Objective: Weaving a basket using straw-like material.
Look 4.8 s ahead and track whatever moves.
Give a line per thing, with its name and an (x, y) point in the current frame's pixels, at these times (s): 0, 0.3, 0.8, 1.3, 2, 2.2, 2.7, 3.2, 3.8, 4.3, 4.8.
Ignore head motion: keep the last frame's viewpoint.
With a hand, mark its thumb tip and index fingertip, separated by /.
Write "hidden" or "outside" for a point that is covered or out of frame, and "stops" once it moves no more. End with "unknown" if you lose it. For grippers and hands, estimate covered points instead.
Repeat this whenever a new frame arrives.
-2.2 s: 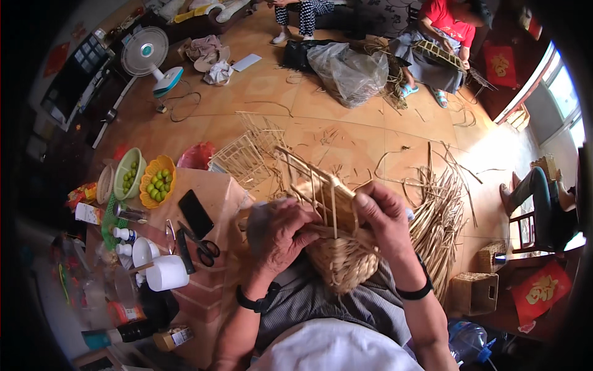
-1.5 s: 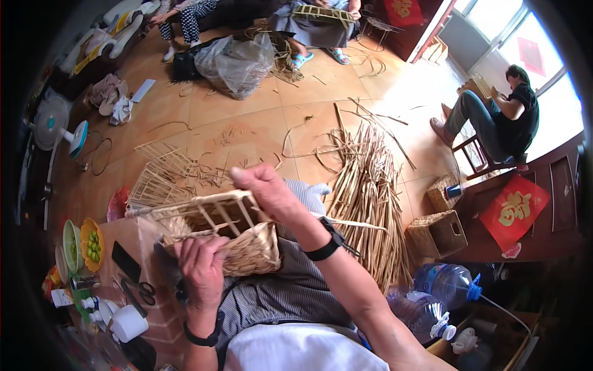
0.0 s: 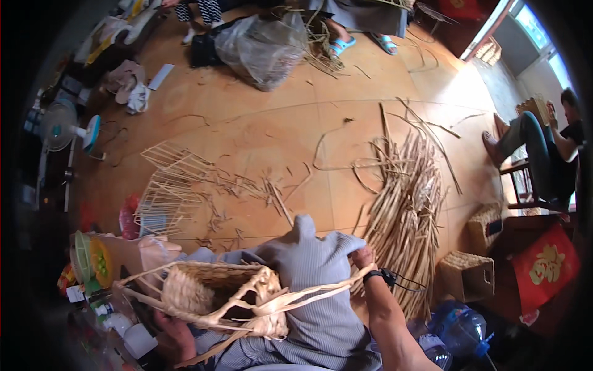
partly woven straw basket: (218, 297) (220, 299) (227, 309) (196, 333) (196, 333) (196, 333) (195, 325) (198, 321) (197, 323) (201, 325) (202, 322)
long flat straw strand: hidden hidden (387, 247) (407, 264) (193, 330) (173, 351) (166, 331) (167, 334) (167, 326) (180, 317) (182, 321)
left hand: (172, 303)/(167, 297) (173, 302)/(165, 292) (176, 292)/(176, 283) (168, 299)/(164, 293) (283, 357)/(284, 350) (254, 349)/(249, 348) (234, 321)/(225, 319) (231, 312)/(224, 310) (243, 321)/(236, 313) (237, 324)/(230, 321) (237, 318)/(229, 314)
right hand: (351, 251)/(352, 247) (359, 253)/(364, 252) (382, 293)/(382, 289) (408, 287)/(404, 264) (300, 346)/(303, 349) (287, 328)/(286, 325) (277, 303)/(264, 291) (274, 303)/(266, 297) (273, 303)/(257, 295) (277, 311)/(263, 306) (272, 308)/(261, 302)

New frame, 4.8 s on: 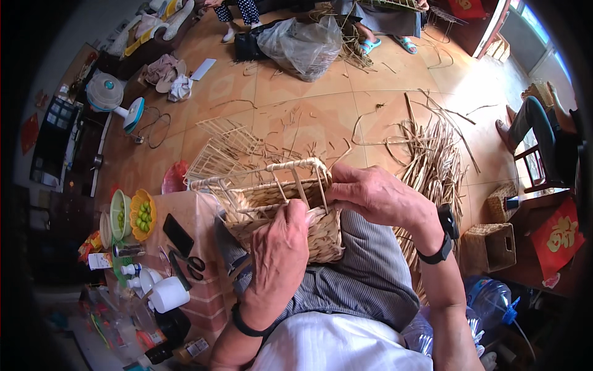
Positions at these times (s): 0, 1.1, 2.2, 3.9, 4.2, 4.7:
partly woven straw basket: (278, 211) (279, 214) (266, 218) (271, 223) stops
long flat straw strand: (250, 224) (239, 262) (250, 262) (409, 167) (455, 179) (315, 97)
left hand: (305, 219)/(300, 213) (301, 223)/(295, 221) (303, 267)/(312, 255) (304, 217)/(310, 200) (312, 193)/(306, 180) (319, 185)/(310, 168)
right hand: (338, 208)/(330, 200) (353, 216)/(356, 201) (325, 288)/(331, 276) (388, 185)/(369, 207) (357, 216)/(339, 204) (337, 227)/(334, 212)

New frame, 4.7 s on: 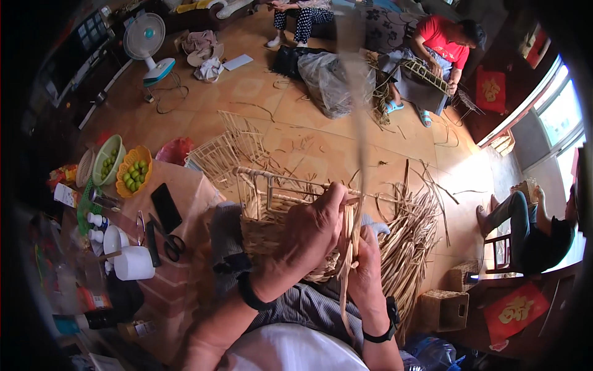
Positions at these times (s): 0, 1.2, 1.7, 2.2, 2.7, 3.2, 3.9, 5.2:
long flat straw strand: (359, 139) (362, 168) (269, 177) (325, 152) (330, 163) (337, 154) (338, 161) (374, 155)
left hand: (340, 211)/(340, 194) (312, 232)/(306, 232) (306, 232)/(299, 234) (283, 236)/(282, 231) (290, 226)/(285, 223) (249, 220)/(259, 226) (232, 224)/(237, 229) (256, 221)/(256, 226)
right hand: (338, 251)/(340, 238) (334, 235)/(338, 228) (331, 224)/(344, 218) (337, 224)/(348, 228) (339, 231)/(341, 232) (340, 226)/(339, 224) (341, 229)/(336, 224) (354, 217)/(350, 218)

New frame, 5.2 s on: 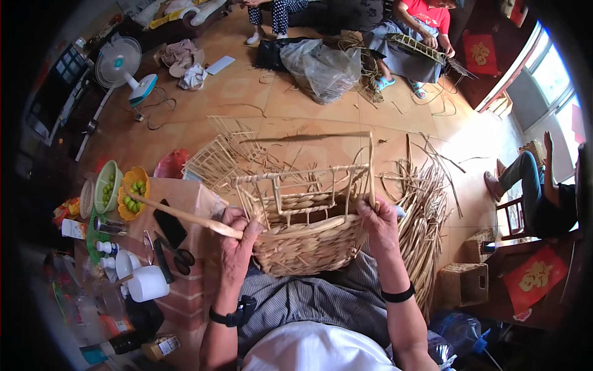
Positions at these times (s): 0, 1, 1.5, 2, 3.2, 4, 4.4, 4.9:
long flat straw strand: (369, 135) (186, 256) (223, 330) (217, 315) (246, 251) (249, 254) (259, 291) (256, 288)
left hand: (258, 222)/(260, 227) (334, 241)/(332, 217) (335, 225)/(335, 204) (336, 222)/(347, 223) (329, 221)/(331, 210) (337, 227)/(335, 214) (338, 235)/(335, 224) (333, 238)/(333, 231)
right hand: (358, 204)/(355, 205) (261, 268)/(263, 259) (252, 339)/(244, 320) (266, 317)/(248, 297) (346, 226)/(343, 205) (354, 217)/(347, 207) (352, 220)/(346, 209) (332, 228)/(320, 214)

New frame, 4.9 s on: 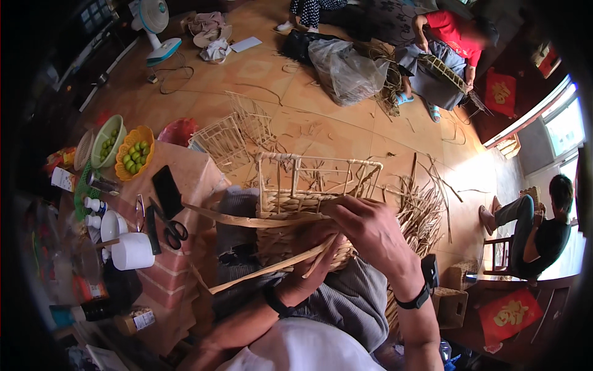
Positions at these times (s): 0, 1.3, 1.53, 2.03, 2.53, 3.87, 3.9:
long flat straw strand: (250, 276) (254, 254) (238, 234) (245, 215) (354, 114) (378, 114) (381, 116)
left hand: (338, 238)/(339, 231) (337, 227)/(331, 221) (328, 214)/(322, 207) (329, 205)/(326, 197) (337, 200)/(338, 186) (320, 205)/(322, 188) (319, 206)/(322, 188)
right hand: (342, 228)/(334, 212) (407, 218)/(399, 215) (394, 229)/(386, 228) (345, 240)/(347, 218) (338, 228)/(339, 209) (347, 221)/(346, 194) (348, 220)/(345, 194)

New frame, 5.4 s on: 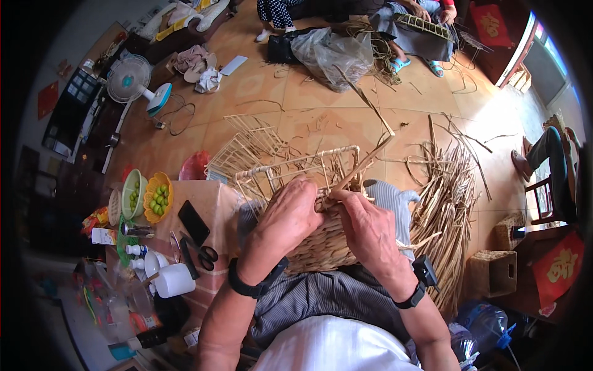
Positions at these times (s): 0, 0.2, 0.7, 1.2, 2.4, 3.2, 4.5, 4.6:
long flat straw strand: (389, 136) (382, 136) (347, 135) (354, 136) (351, 149) (358, 131) (253, 276) (251, 282)
left hand: (313, 214)/(310, 198) (311, 212)/(307, 200) (313, 214)/(310, 200) (313, 212)/(313, 199) (316, 233)/(314, 219) (298, 243)/(293, 229) (304, 240)/(295, 244) (309, 239)/(297, 243)
right hand: (345, 211)/(337, 195) (346, 213)/(337, 195) (338, 213)/(335, 194) (333, 208)/(333, 190) (336, 212)/(336, 185) (324, 228)/(313, 214) (259, 312)/(245, 301) (253, 325)/(238, 315)

